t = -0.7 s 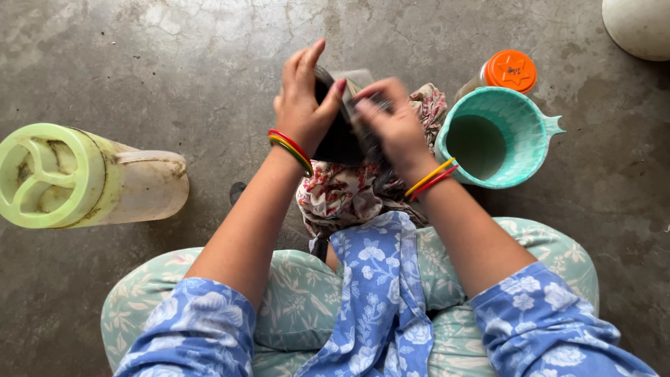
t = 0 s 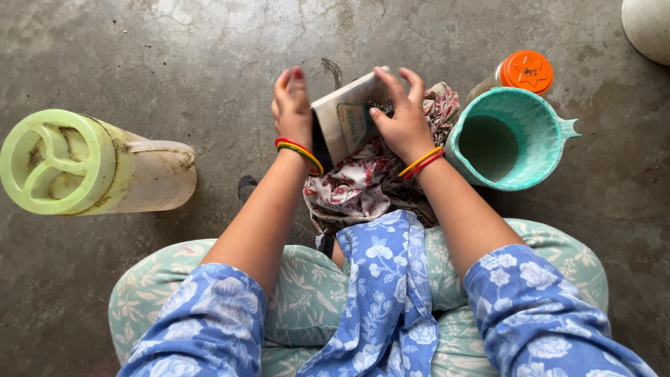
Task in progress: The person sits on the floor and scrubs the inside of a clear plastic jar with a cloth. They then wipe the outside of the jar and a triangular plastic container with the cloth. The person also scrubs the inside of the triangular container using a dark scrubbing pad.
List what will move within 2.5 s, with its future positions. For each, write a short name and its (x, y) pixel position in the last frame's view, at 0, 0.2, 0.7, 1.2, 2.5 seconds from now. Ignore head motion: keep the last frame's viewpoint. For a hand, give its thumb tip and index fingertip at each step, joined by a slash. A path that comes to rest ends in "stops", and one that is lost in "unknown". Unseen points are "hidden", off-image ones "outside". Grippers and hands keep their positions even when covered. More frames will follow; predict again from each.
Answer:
triangular plastic container with black lid: (351, 117) (346, 119) (358, 103) (362, 100) (362, 110)
dark scrubbing pad: (383, 145) (385, 148) (401, 137) hidden (399, 114)
left hand: (295, 71)/(285, 73) (282, 77)/(285, 91) (353, 85)/(323, 48) (318, 79)/(317, 74) (356, 79)/(336, 79)
right hand: (374, 113)/(379, 71) (373, 117)/(383, 67) (388, 105)/(397, 83) (345, 141)/(345, 132) (396, 122)/(404, 100)

